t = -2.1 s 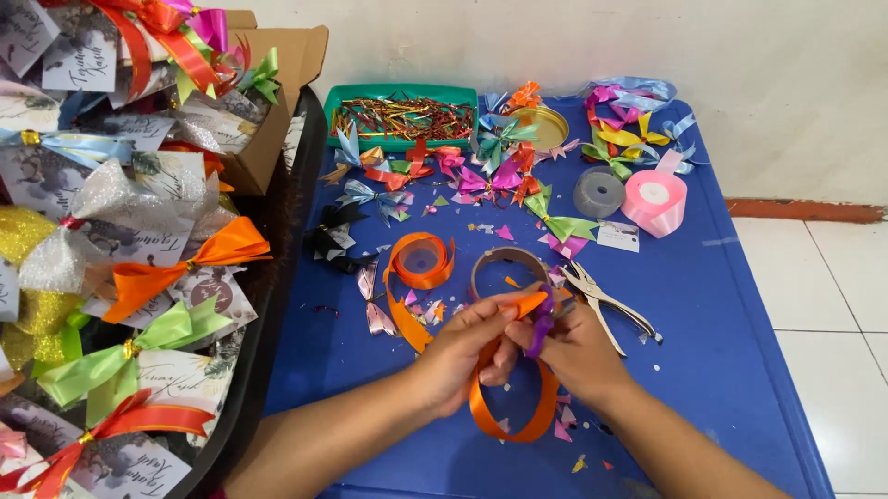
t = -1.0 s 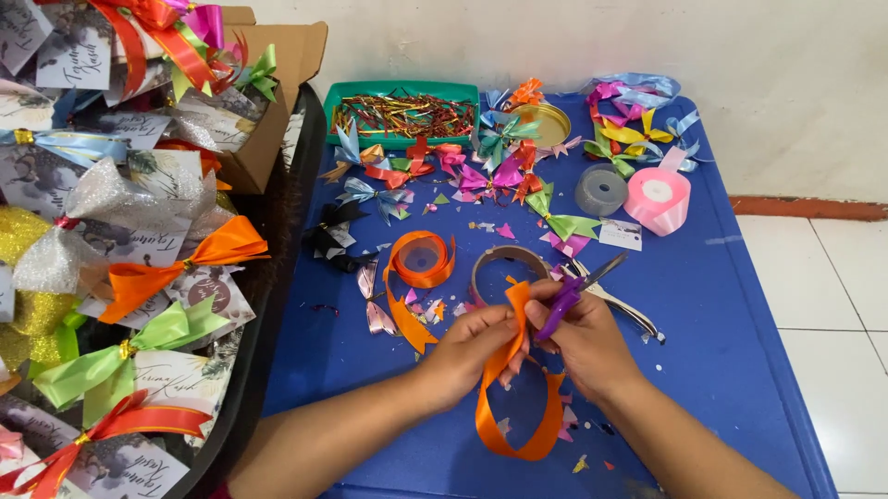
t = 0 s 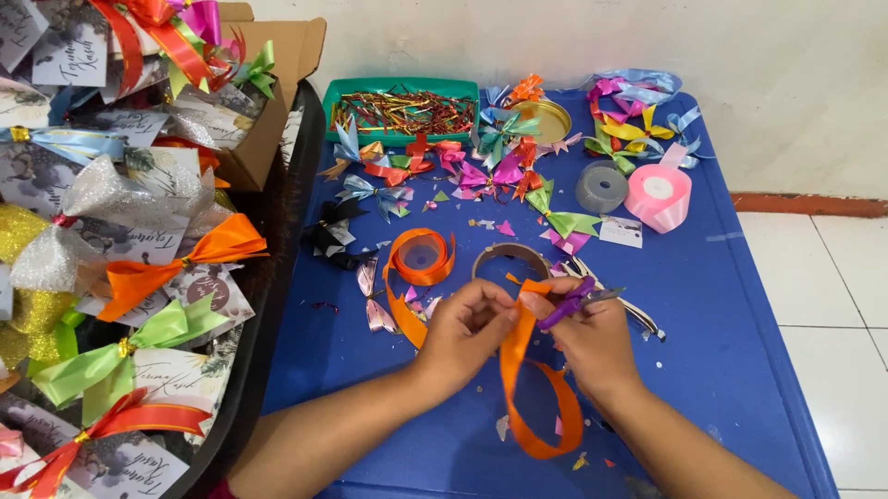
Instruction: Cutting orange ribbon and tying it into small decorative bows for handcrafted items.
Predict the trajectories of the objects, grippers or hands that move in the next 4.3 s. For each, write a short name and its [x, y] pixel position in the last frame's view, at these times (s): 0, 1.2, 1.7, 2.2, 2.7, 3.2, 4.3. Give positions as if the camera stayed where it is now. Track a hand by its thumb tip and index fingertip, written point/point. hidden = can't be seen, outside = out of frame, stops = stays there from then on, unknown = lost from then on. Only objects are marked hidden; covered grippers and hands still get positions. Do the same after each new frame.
purple-handled scissors: [579, 298] [563, 312] [562, 317] [562, 320] [561, 327] [575, 308] [567, 293]
orange ribbon strip: [524, 434] [534, 419] [529, 421] [490, 431] [489, 447] [496, 443] [489, 419]
left hand: [514, 313]/[511, 305] [512, 302]/[521, 312] [511, 301]/[526, 312] [511, 302]/[523, 316] [513, 305]/[520, 318] [515, 306]/[525, 311] [472, 279]/[488, 289]
right hand: [525, 297]/[534, 291] [523, 305]/[527, 304] [521, 305]/[521, 298] [516, 307]/[517, 292] [519, 304]/[517, 289] [523, 301]/[522, 301] [518, 321]/[521, 338]

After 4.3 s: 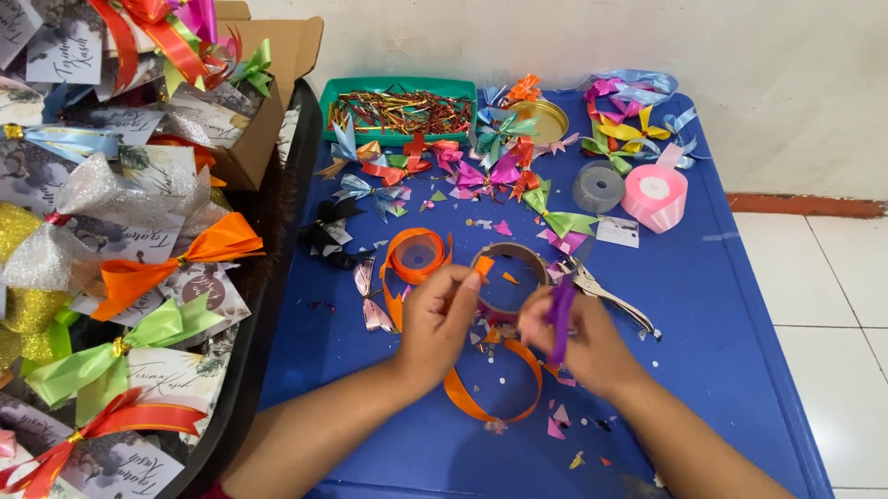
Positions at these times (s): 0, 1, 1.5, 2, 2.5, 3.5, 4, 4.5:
purple-handled scissors: [566, 291] [585, 334] [578, 350] [586, 330] [599, 324] [544, 326] [511, 338] [510, 337]
orange ribbon strip: [488, 417] [492, 420] [491, 417] [493, 417] [497, 418] [481, 399] [481, 424] [481, 428]
left hand: [471, 277]/[487, 287] [510, 307]/[516, 317] [509, 308]/[517, 311] [514, 313]/[527, 309] [513, 312]/[516, 331] [467, 281]/[483, 293] [481, 298]/[487, 303] [484, 303]/[490, 308]
right hand: [517, 319]/[520, 337] [515, 311]/[525, 295] [516, 309]/[525, 299] [523, 308]/[528, 303] [530, 301]/[533, 297] [514, 361]/[536, 369] [497, 389]/[521, 398] [495, 381]/[520, 395]

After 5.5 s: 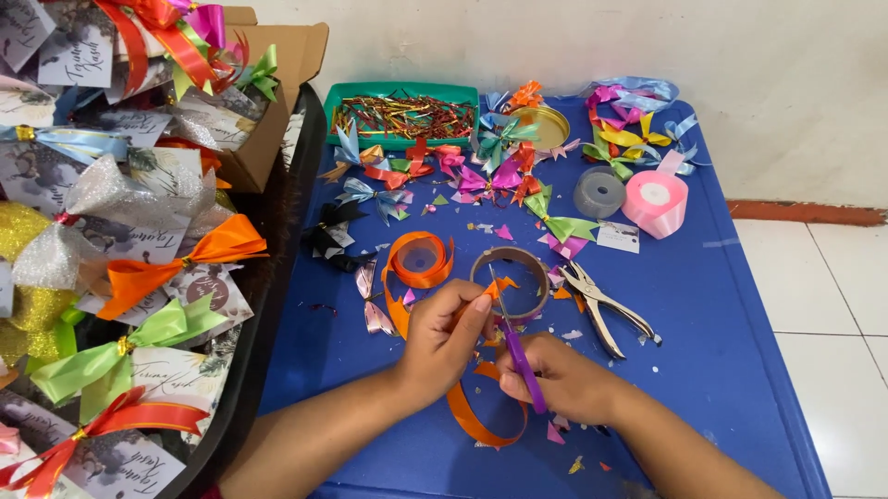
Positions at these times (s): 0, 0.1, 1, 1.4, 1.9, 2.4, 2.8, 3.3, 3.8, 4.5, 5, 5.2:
purple-handled scissors: [511, 337] [510, 337] [510, 339] [509, 339] [540, 313] [577, 290] [580, 311] [693, 245] [813, 239] [796, 239] [569, 321] [569, 306]
orange ribbon strip: [481, 434] [481, 434] [481, 434] [482, 434] [485, 427] [485, 425] [488, 425] [531, 290] [593, 246] [504, 302] [536, 395] [532, 387]
left hand: [485, 303]/[493, 309] [486, 304]/[492, 310] [483, 303]/[491, 309] [482, 302]/[490, 309] [481, 300]/[494, 305] [505, 302]/[513, 313] [509, 303]/[511, 329] [507, 300]/[511, 323] [479, 273]/[487, 278] [452, 259]/[451, 249] [527, 336]/[515, 332] [509, 312]/[511, 314]
right hand: [495, 378]/[533, 402] [496, 379]/[531, 401] [494, 375]/[520, 405] [490, 374]/[524, 406] [518, 352]/[530, 366] [529, 307]/[513, 323] [518, 310]/[522, 309] [621, 236]/[625, 245] [741, 219]/[745, 217] [719, 221]/[721, 214] [513, 316]/[523, 307] [516, 310]/[528, 306]

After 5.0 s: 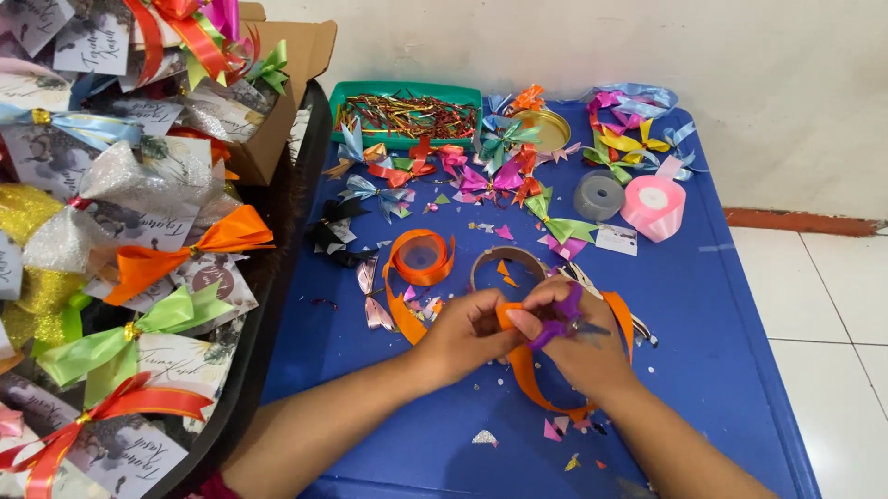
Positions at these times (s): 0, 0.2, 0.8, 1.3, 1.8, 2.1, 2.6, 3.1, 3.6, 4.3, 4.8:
purple-handled scissors: [569, 322] [569, 307] [569, 318] [562, 329] [561, 324] [570, 319] [578, 326] [566, 331] [558, 326] [557, 327] [591, 310]
orange ribbon strip: [536, 394] [532, 386] [547, 398] [540, 394] [542, 398] [544, 398] [539, 397] [521, 420] [505, 437] [492, 460] [470, 450]
left hand: [527, 335]/[515, 331] [510, 312]/[511, 314] [513, 305]/[517, 324] [507, 300]/[521, 305] [507, 302]/[526, 312] [515, 311]/[529, 311] [513, 313]/[527, 320] [511, 308]/[519, 320] [510, 308]/[519, 314] [511, 312]/[520, 317] [513, 310]/[520, 324]
right hand: [514, 315]/[523, 307] [517, 309]/[529, 306] [520, 300]/[530, 299] [531, 302]/[521, 288] [512, 310]/[517, 296] [516, 305]/[522, 286] [516, 309]/[517, 293] [517, 313]/[522, 302] [518, 311]/[523, 300] [516, 309]/[522, 305] [524, 310]/[526, 306]

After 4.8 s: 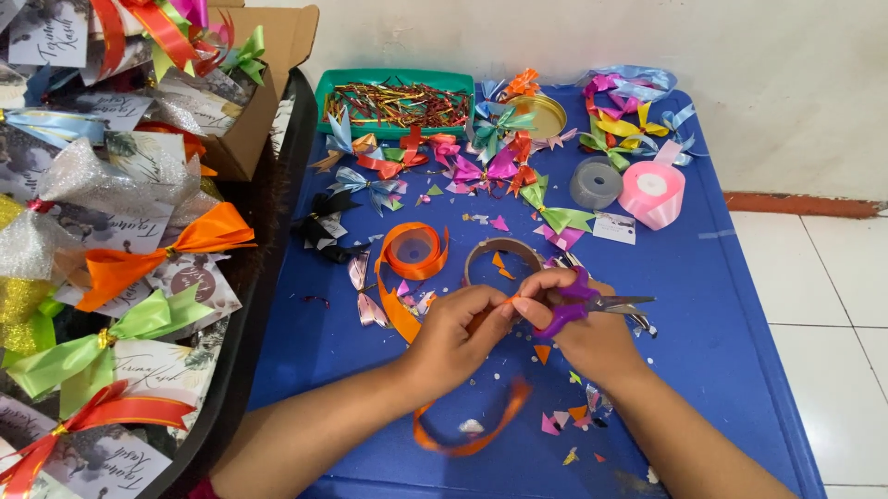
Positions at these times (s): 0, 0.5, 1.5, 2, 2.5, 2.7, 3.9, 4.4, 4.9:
purple-handled scissors: [588, 302] [602, 301] [509, 337] [504, 342] [501, 342] [501, 344] [501, 341] [557, 283] [586, 298]
orange ribbon strip: [465, 448] [396, 429] [401, 423] [399, 427] stops
left hand: [508, 304]/[515, 318] [508, 306]/[517, 328] [477, 295]/[485, 307] [478, 296]/[484, 311] [478, 298]/[484, 312] [477, 300]/[483, 314] [475, 299]/[481, 315] [443, 276]/[484, 301] [494, 299]/[499, 311]
right hand: [520, 303]/[521, 299] [521, 299]/[524, 296] [492, 379]/[532, 394] [484, 385]/[520, 396] [480, 386]/[514, 395] [480, 389]/[513, 399] [480, 367]/[519, 392] [535, 304]/[536, 356] [509, 310]/[510, 302]

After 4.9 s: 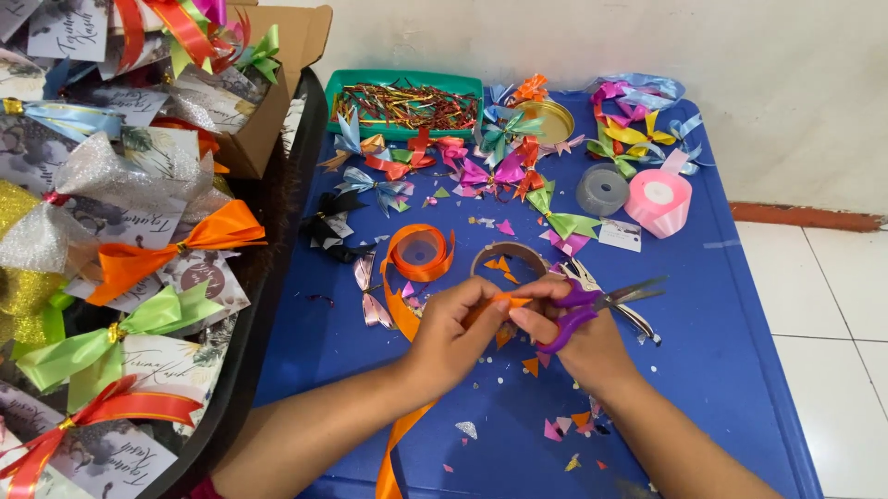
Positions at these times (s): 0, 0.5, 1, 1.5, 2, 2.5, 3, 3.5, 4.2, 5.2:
purple-handled scissors: [594, 304] [649, 261] [803, 238] [630, 249] [628, 263] [626, 269] [623, 269] [620, 277] stops
orange ribbon strip: [400, 430] [437, 396] [591, 255] [489, 229] [495, 248] [513, 282] [516, 269] [525, 272] [529, 268] [521, 278]
left hand: [502, 302]/[507, 315] [516, 308]/[514, 325] [494, 285]/[494, 291] [471, 265]/[480, 250] [459, 269]/[484, 257] [470, 274]/[495, 292] [469, 281]/[489, 281] [479, 284]/[496, 277] [479, 273]/[485, 247] [518, 312]/[513, 316]
right hand: [517, 314]/[517, 305] [585, 257]/[586, 260] [733, 218]/[733, 216] [639, 280]/[650, 266] [637, 293]/[657, 287] [652, 252]/[662, 268] [648, 253]/[658, 268] [622, 237]/[632, 239] [578, 282]/[582, 293] [545, 288]/[537, 283]

